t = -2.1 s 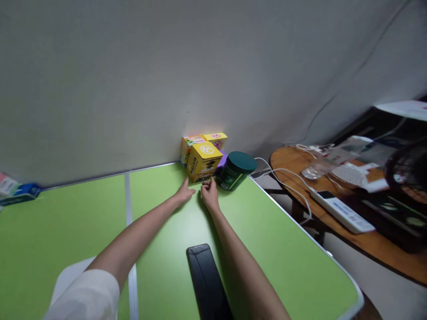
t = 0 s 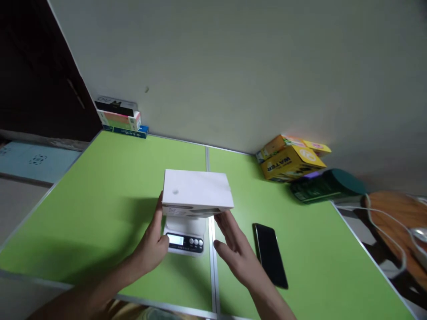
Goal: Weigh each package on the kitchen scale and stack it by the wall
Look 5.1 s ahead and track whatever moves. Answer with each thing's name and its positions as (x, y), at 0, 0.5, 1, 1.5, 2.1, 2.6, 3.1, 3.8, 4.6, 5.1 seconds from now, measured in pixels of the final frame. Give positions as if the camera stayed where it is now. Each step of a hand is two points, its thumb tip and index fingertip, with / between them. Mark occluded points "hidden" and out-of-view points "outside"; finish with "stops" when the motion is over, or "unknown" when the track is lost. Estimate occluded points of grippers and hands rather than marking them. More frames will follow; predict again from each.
white Super Meal box: (197, 193) (197, 201) (196, 199) (237, 187) (272, 151) (272, 152) (273, 154) (275, 152) (273, 152) (271, 151)
left hand: (165, 237)/(164, 196) (157, 228)/(154, 191) (168, 223)/(162, 184) (215, 186)/(212, 165) (260, 175)/(259, 155) (257, 172)/(259, 155) (258, 174)/(258, 155) (258, 175)/(260, 156) (258, 173)/(259, 155) (256, 170)/(258, 155)
right hand: (213, 238)/(215, 200) (229, 240)/(233, 212) (223, 237)/(228, 206) (250, 212)/(256, 188) (269, 166)/(283, 165) (263, 176)/(266, 170) (268, 172)/(282, 169) (270, 161)/(284, 164) (269, 160)/(283, 162) (270, 163)/(286, 162)

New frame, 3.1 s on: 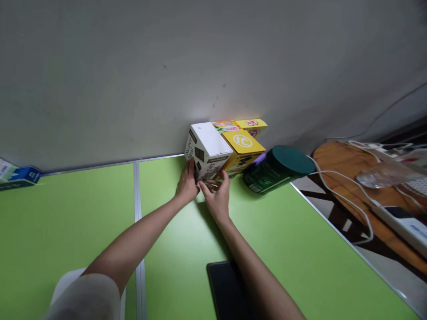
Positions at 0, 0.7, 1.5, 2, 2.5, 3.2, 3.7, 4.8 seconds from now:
silver and black toothpaste box: outside outside outside outside outside outside hidden (77, 307)
left hand: (199, 181)/(192, 158) (198, 183)/(193, 159) (198, 181)/(192, 158) (196, 177)/(193, 158) (178, 197)/(183, 181) outside unknown
right hand: (201, 181)/(218, 170) (199, 167)/(216, 164) (198, 166)/(216, 161) (200, 169)/(219, 160) (177, 204)/(178, 192) outside unknown

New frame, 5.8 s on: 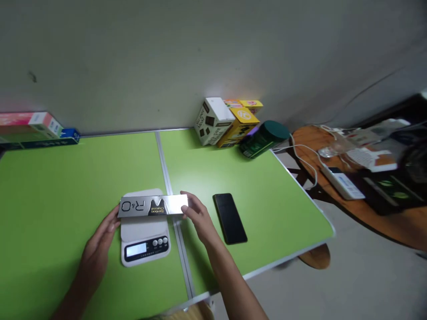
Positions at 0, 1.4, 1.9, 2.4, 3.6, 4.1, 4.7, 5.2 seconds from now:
silver and black toothpaste box: (153, 206) (226, 93) (221, 95) (216, 95) (219, 99) stops
pink toothpaste box: (27, 122) (27, 122) (27, 122) (27, 122) (27, 122) (46, 133) (144, 212) (142, 211)
left hand: (112, 219)/(116, 208) (217, 100)/(217, 88) unknown

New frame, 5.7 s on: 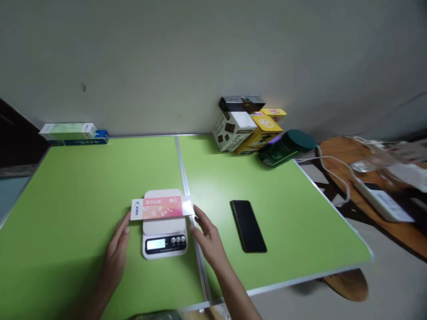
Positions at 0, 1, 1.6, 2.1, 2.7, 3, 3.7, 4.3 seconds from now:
pink toothpaste box: (162, 208) (250, 87) (245, 94) (248, 95) (246, 99) stops
light green toothpaste box: (68, 131) (68, 131) (68, 131) (68, 131) (68, 131) (68, 131) (96, 142) (167, 205)
left hand: (128, 224)/(133, 211) (237, 80)/(239, 84) unknown
right hand: (191, 222)/(192, 204) (280, 92)/(285, 90) (264, 95)/(264, 96) (272, 95)/(271, 96) (183, 171)/(171, 159) (106, 151)/(106, 146) (103, 129)/(100, 133) (202, 216)/(195, 201)

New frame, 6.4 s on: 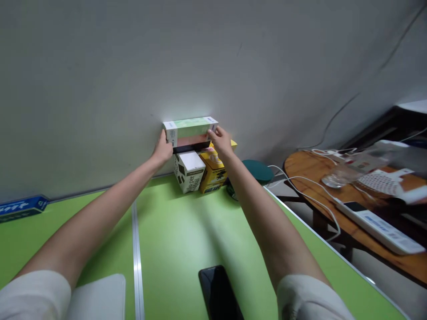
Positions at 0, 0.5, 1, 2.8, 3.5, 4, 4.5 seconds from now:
blue toothpaste box: (22, 208) (22, 208) (22, 208) (50, 223) (92, 309) (85, 312) (86, 312)
right hand: (206, 129)/(205, 126) (205, 135)/(206, 129) (211, 139)/(219, 130) (56, 226)/(56, 213) outside/(142, 285) outside/(163, 298) outside/(137, 296)

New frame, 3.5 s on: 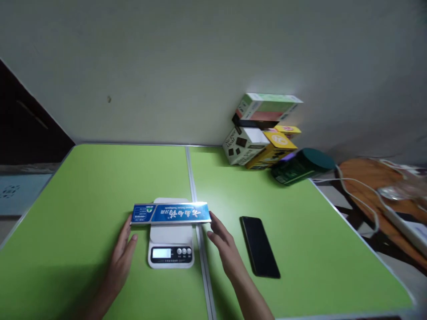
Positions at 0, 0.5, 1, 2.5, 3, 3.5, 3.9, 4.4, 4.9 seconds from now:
blue toothpaste box: (171, 213) (170, 212) (170, 213) (269, 126) (267, 130) stops
left hand: (134, 229)/(127, 216) (109, 229)/(106, 215) (128, 227)/(130, 215) (253, 136)/(245, 120) (202, 216)/(207, 211) (153, 245)/(149, 223) (150, 256)/(150, 229) (149, 256)/(150, 229) (158, 259)/(154, 227)
right hand: (207, 229)/(208, 210) (226, 233)/(224, 221) (207, 229)/(207, 213) (301, 131)/(304, 129) (249, 232)/(235, 214) (193, 246)/(197, 226) (190, 249)/(193, 228) (191, 249)/(193, 228) (195, 248)/(196, 226)

